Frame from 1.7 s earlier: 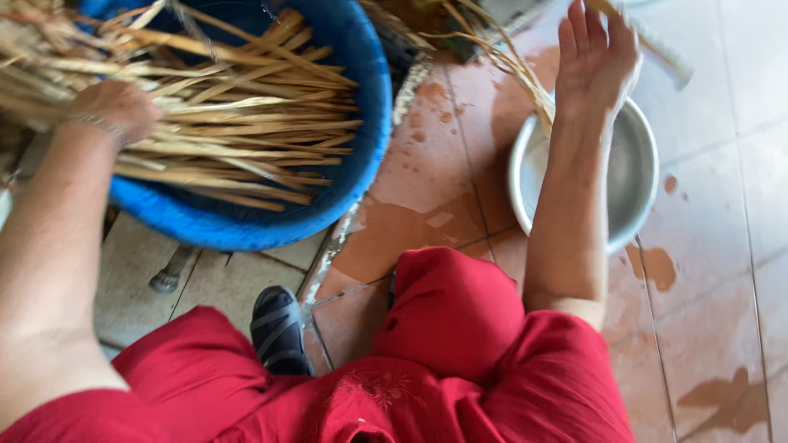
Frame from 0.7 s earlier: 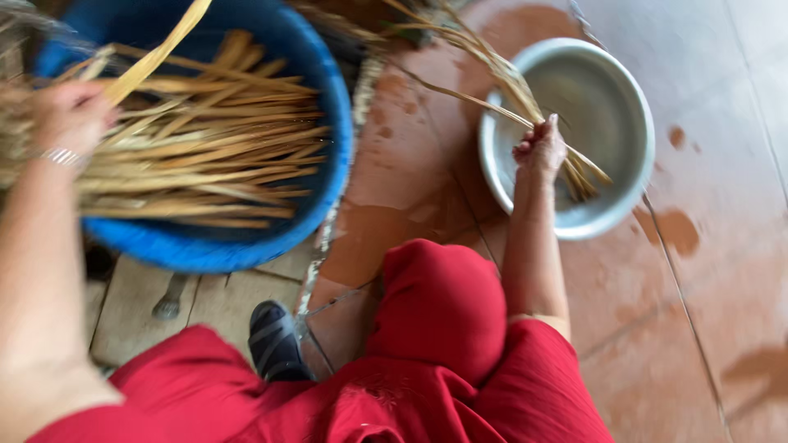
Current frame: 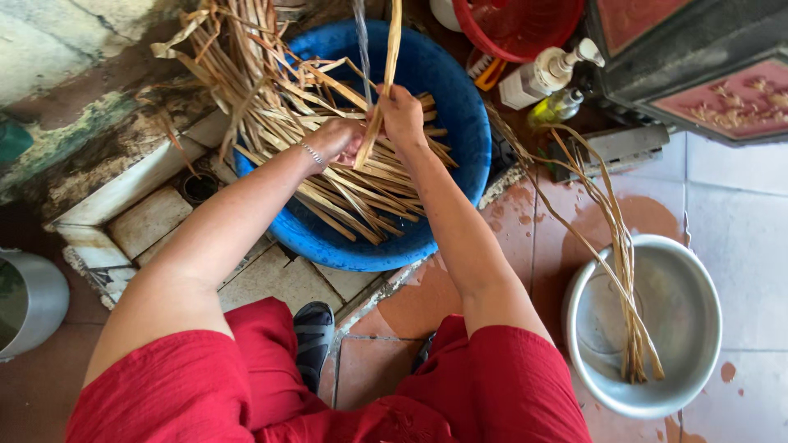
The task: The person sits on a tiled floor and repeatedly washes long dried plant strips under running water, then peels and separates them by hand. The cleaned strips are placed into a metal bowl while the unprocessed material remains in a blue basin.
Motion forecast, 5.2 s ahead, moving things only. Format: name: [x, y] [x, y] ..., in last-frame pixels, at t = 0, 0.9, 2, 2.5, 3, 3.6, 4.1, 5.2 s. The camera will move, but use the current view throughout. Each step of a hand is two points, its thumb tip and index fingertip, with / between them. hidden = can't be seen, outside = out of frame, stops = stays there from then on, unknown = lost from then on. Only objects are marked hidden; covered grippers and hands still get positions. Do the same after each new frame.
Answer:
bunch of dried plant strips: [382, 105] [362, 93] [353, 98] [348, 118] [368, 106] [351, 96] [353, 59] [361, 80]
left hand: [367, 123]/[377, 130] outside/[373, 17] [355, 108]/[343, 106] [330, 200]/[333, 191] [349, 137]/[344, 141] [359, 94]/[356, 102] [372, 43]/[372, 52] [378, 85]/[367, 88]
right hand: [373, 82]/[369, 80] [358, 102]/[352, 98] [396, 52]/[403, 43] [407, 65]/[407, 53] [444, 69]/[445, 52] [392, 53]/[394, 39] [360, 25]/[349, 26] [389, 16]/[382, 14]

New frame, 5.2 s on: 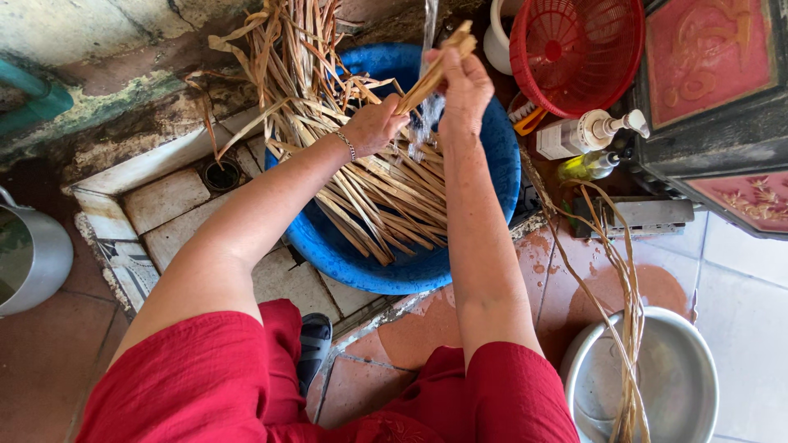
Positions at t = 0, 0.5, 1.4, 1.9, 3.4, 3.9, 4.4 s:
bunch of dried plant strips: [406, 105] [487, 99] [512, 84] [506, 86] [419, 95] [414, 101] [426, 101]
left hand: [422, 112]/[411, 112] [366, 125]/[372, 106] [408, 96]/[409, 94] [358, 106]/[377, 93] [416, 122]/[414, 122] [417, 76]/[423, 97] [433, 73]/[430, 95]
right hand: [448, 50]/[441, 46] [683, 77]/[681, 60] [728, 102]/[735, 97] [724, 92]/[719, 85] [436, 68]/[441, 63] [422, 59]/[420, 49] [444, 48]/[433, 47]

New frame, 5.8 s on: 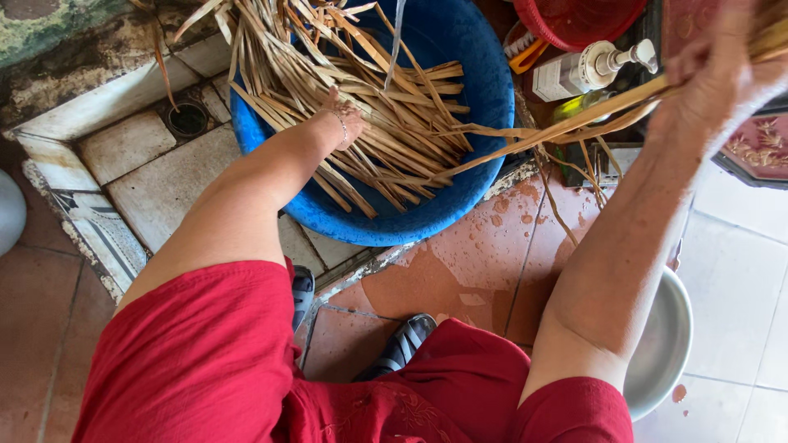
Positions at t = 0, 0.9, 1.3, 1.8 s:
bunch of dried plant strips: [554, 128] [428, 109] [405, 89] [396, 85]
left hand: [349, 68]/[377, 89] [378, 71]/[389, 74] [384, 85]/[389, 85] [402, 25]/[386, 0]
right hand: [736, 3]/[723, 26] [445, 12]/[446, 22] outside outside

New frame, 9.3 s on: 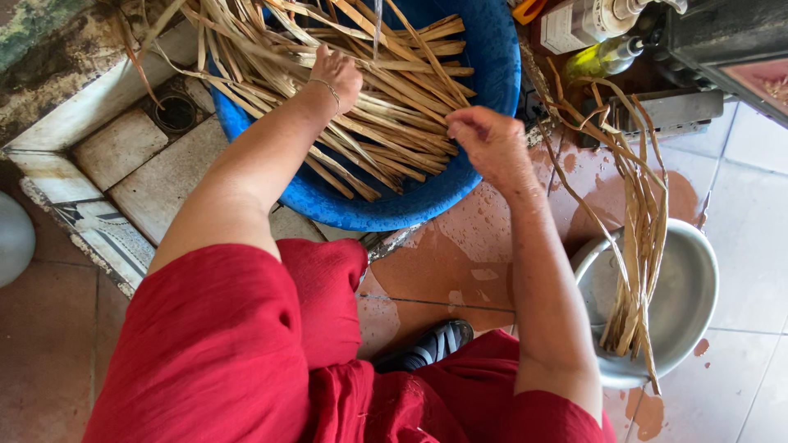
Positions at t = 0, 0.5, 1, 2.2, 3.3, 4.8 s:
bunch of dried plant strips: hidden [355, 34] [387, 57] [381, 62] outside [458, 113]
left hand: [341, 99]/[350, 81] [347, 41]/[346, 44] [382, 15]/[376, 10] outside [408, 0]/[390, 1] [426, 69]/[460, 45]
right hand: [454, 125]/[450, 117] [421, 99]/[409, 100] [391, 31]/[379, 26] outside outside [584, 91]/[562, 82]

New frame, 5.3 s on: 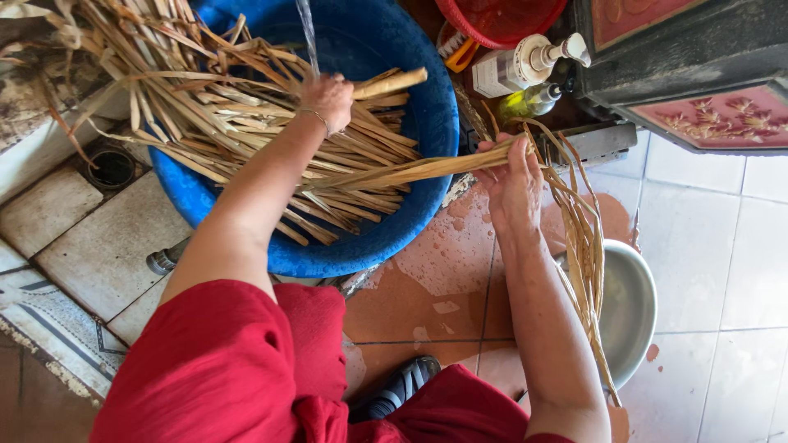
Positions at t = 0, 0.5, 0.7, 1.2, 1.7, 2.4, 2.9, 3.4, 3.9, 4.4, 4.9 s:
bunch of dried plant strips: [412, 171] [364, 144] [363, 142] [359, 146] [416, 114] [483, 96] [403, 80] [362, 87] [339, 47] [345, 63] [343, 54]
left hand: [342, 103]/[341, 91] [342, 113]/[346, 112] [357, 104]/[361, 99] [371, 70]/[372, 114] [410, 95]/[402, 101] [307, 97]/[298, 104] [421, 110]/[414, 31] [375, 77]/[379, 68] [361, 26]/[366, 24] outside outside
right hand: [524, 139]/[502, 137] [393, 63]/[392, 53] [381, 63]/[378, 58] [392, 65]/[382, 49] [527, 29]/[526, 21] [709, 55]/[718, 40] [439, 37]/[442, 9] [381, 44]/[374, 31] [339, 21]/outside [333, 90]/[346, 100] [344, 112]/[351, 111]

